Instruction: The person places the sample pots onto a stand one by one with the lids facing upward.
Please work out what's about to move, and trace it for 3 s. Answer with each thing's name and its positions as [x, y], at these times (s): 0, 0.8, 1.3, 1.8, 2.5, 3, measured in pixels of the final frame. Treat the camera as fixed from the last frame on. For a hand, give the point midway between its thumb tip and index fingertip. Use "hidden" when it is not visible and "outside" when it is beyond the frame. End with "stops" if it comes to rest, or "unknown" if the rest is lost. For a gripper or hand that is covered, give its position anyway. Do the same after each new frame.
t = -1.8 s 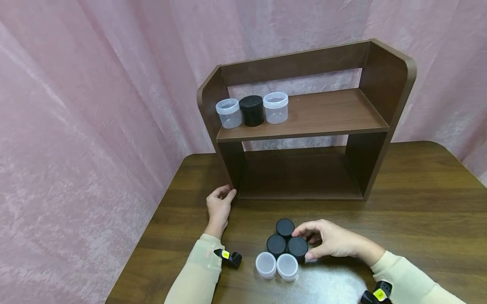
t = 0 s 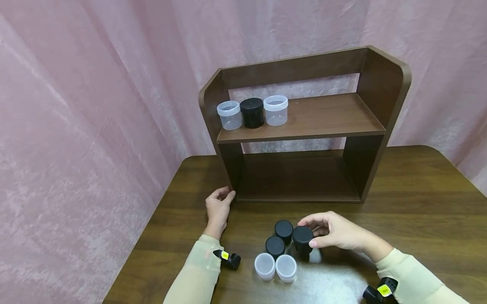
small black sample pot: [303, 239] [309, 206] [312, 179] [310, 158] [307, 120] [304, 112]
right hand: [301, 234] [309, 201] [312, 174] [312, 152] [310, 116] [305, 105]

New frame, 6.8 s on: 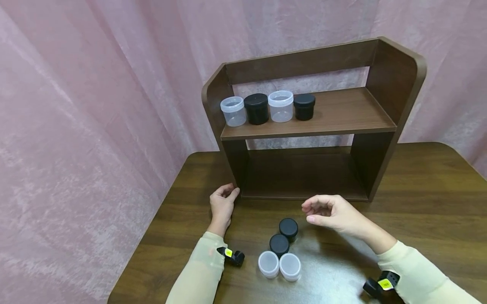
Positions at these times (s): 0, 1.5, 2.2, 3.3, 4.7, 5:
small black sample pot: [288, 229] [288, 230] [288, 229] [290, 227] [282, 206] [274, 190]
right hand: [303, 213] [288, 228] [288, 228] [289, 223] [281, 202] [275, 187]

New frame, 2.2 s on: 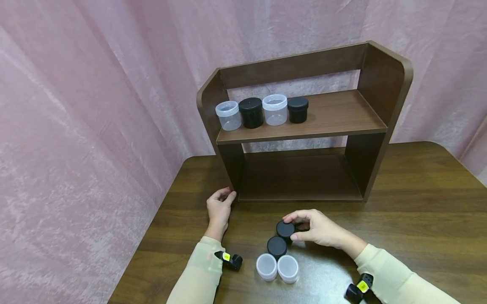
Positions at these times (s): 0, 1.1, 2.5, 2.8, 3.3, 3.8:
small black sample pot: [285, 231] [287, 228] [278, 208] [270, 192] [252, 168] [234, 137]
right hand: [285, 229] [286, 225] [278, 204] [271, 189] [254, 162] [235, 131]

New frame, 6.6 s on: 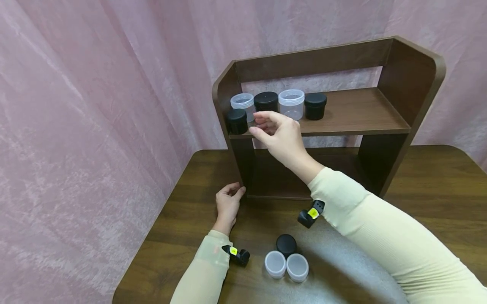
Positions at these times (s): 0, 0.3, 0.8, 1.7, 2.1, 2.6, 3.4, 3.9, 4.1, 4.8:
small translucent sample pot: [297, 268] [297, 268] [297, 268] [298, 267] [298, 267] [299, 265] [308, 243] [309, 236] stops
right hand: [251, 125] [271, 171] [301, 233] [300, 265] [299, 265] [300, 262] [308, 239] [310, 232] stops

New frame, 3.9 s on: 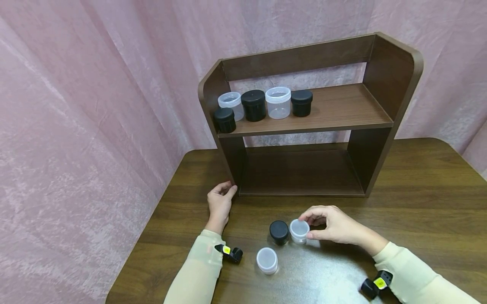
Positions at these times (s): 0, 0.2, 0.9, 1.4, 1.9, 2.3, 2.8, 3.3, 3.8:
small translucent sample pot: [299, 231] [298, 230] [298, 229] [298, 226] [296, 216] [289, 204] [276, 183] [257, 148] [248, 125]
right hand: [300, 228] [300, 226] [298, 228] [298, 224] [296, 215] [289, 203] [277, 183] [258, 146] [248, 122]

